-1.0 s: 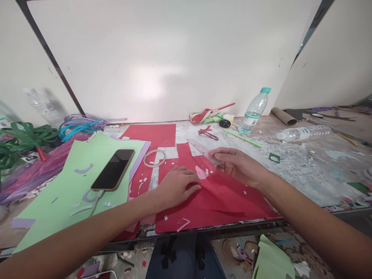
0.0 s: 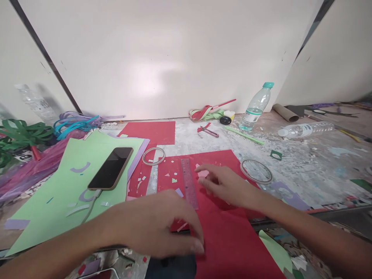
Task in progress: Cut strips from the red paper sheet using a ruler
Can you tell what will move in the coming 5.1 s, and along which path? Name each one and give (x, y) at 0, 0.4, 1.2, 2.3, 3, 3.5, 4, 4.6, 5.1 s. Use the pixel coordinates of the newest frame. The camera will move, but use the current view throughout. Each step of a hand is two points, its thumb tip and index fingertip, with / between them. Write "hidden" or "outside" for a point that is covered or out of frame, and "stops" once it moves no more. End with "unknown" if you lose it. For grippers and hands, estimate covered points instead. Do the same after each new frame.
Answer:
left hand: (200, 225)/(203, 227) (195, 199)/(190, 162) (195, 192)/(190, 157) (200, 204)/(192, 162) stops
right hand: (200, 179)/(194, 174) (195, 147)/(196, 144) (195, 156)/(193, 151) (195, 156)/(194, 150) (194, 156)/(194, 150) (194, 156)/(193, 151) (195, 156)/(192, 152) (196, 158)/(192, 151) (195, 159)/(192, 153)

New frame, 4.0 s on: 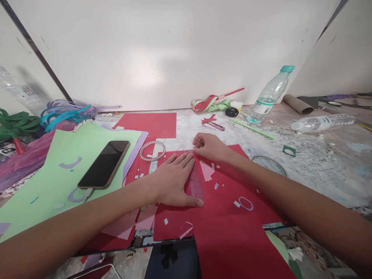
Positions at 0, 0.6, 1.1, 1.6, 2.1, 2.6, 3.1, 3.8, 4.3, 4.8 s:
transparent pink ruler: (195, 182) (195, 182) (195, 182) (194, 182) (195, 182) (195, 184) (194, 180) (194, 180) (191, 172) (189, 157)
red paper strip: hidden hidden hidden hidden (194, 158) (195, 170) (198, 170) (190, 178) (190, 194) (177, 185)
right hand: (199, 151)/(195, 146) (200, 154)/(196, 146) (199, 155)/(196, 147) (199, 159)/(196, 149) (201, 164)/(196, 152) (204, 174)/(201, 160) (206, 183)/(205, 170) (210, 195)/(210, 187) (208, 186)/(204, 179) (208, 186)/(203, 178)

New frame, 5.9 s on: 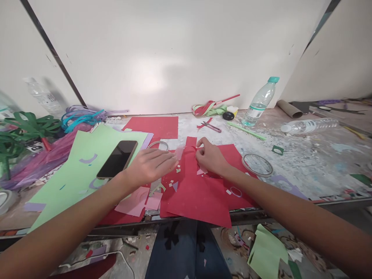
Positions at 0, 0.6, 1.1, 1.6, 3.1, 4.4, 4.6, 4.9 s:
transparent pink ruler: (178, 154) (188, 171) (192, 173) stops
red paper sheet: (200, 191) (209, 187) (208, 190) stops
red paper strip: (195, 147) (194, 142) (193, 150) (198, 151) (192, 136) (219, 162) (205, 187) (203, 187)
left hand: (175, 164)/(174, 165) (188, 193)/(191, 191) (196, 188)/(196, 154) stops
right hand: (200, 155)/(198, 148) (202, 151)/(201, 145) (199, 155)/(199, 148) (202, 161)/(200, 152) (201, 168)/(201, 157) (200, 169)/(201, 163) (202, 169)/(199, 161) (204, 168)/(198, 160)

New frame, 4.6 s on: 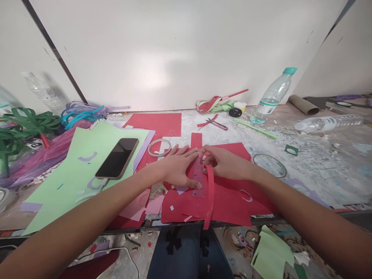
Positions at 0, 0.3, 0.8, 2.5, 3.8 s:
red paper strip: (210, 190) (209, 190) (196, 165) (220, 176) (228, 184)
left hand: (202, 189)/(202, 151) (201, 189)/(204, 154) (201, 189)/(203, 160) (203, 180)/(202, 176) (203, 181)/(200, 178)
right hand: (208, 170)/(204, 162) (210, 169)/(203, 160) (204, 164)/(202, 160) (208, 170)/(209, 170) (211, 170)/(204, 177)

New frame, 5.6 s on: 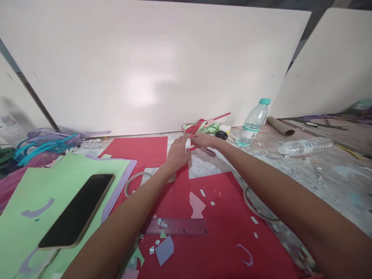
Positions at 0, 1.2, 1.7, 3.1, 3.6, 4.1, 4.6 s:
red paper strip: (192, 146) (196, 147) (201, 151) (199, 148) (201, 161) stops
left hand: (187, 149)/(192, 135) (188, 149)/(190, 138) (195, 156)/(199, 148) (196, 156)/(196, 149) (187, 159)/(188, 147) (173, 196)/(176, 178) (171, 209)/(174, 188)
right hand: (191, 141)/(195, 144) (203, 152)/(209, 156) (211, 157)/(216, 160) (197, 149)/(207, 155) (175, 207)/(184, 211) unknown

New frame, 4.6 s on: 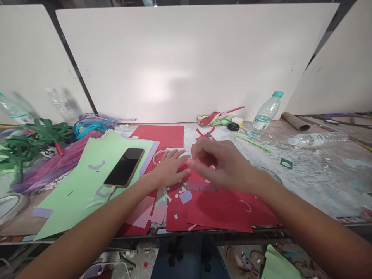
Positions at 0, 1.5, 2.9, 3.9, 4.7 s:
transparent pink ruler: (199, 187) (194, 185) (217, 206) (207, 202) (194, 193)
red paper sheet: (216, 205) (224, 201) (236, 210) (227, 235) (237, 231)
left hand: (189, 172)/(191, 160) (213, 234)/(223, 205) (213, 216)/(230, 223) (192, 185)/(202, 192) (187, 182)/(195, 186)
right hand: (197, 167)/(201, 169) (206, 168)/(212, 169) (204, 166)/(209, 166) (203, 170)/(198, 162) (203, 173)/(197, 164)

